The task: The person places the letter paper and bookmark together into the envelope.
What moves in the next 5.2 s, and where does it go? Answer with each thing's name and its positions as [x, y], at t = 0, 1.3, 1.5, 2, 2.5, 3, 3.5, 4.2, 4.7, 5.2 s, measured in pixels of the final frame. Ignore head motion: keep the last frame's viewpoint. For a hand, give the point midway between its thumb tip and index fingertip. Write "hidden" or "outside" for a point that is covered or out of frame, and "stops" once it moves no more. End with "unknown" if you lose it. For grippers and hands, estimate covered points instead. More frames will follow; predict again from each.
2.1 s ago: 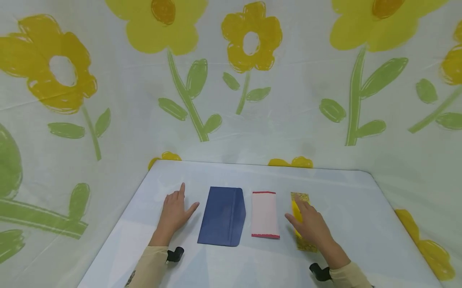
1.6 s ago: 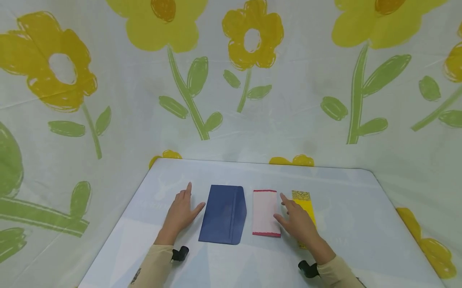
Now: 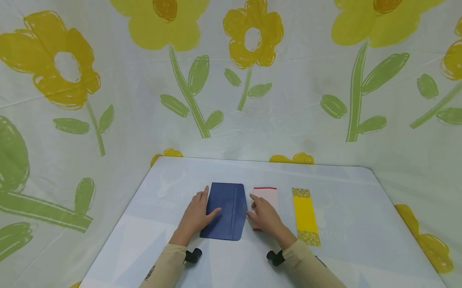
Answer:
left hand: [212, 199] [217, 209] [217, 212] [217, 213] [219, 210] [222, 208] [225, 206] [228, 207] stops

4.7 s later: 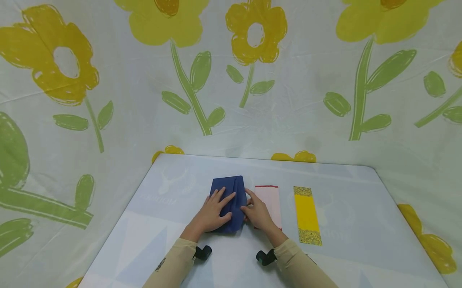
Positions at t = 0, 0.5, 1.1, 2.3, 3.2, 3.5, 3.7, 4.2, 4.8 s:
right hand: [242, 199] [241, 198] [241, 198] [242, 199] [252, 195] [260, 193] [262, 194] [265, 194] [271, 194]

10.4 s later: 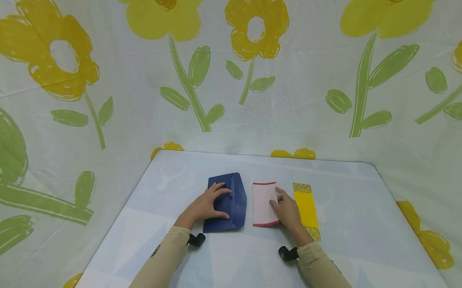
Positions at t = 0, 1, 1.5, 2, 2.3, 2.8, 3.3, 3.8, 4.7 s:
white letter paper with red edges: [266, 204] [268, 200] [267, 198] [264, 196] [262, 196] [259, 197] [259, 197] [258, 196] [253, 197]
right hand: [272, 195] [275, 190] [275, 188] [272, 187] [270, 186] [267, 186] [266, 186] [266, 186] [260, 187]

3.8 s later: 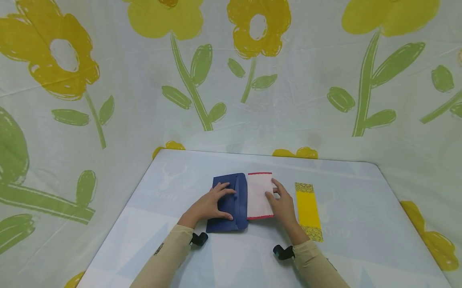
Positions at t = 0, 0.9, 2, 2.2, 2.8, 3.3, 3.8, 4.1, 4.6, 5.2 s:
white letter paper with red edges: [260, 196] [254, 197] [247, 200] [246, 200] [246, 201] [245, 201] [242, 201] stops
right hand: [268, 186] [262, 187] [252, 190] [250, 190] [250, 190] [250, 193] [245, 193] [243, 193] stops

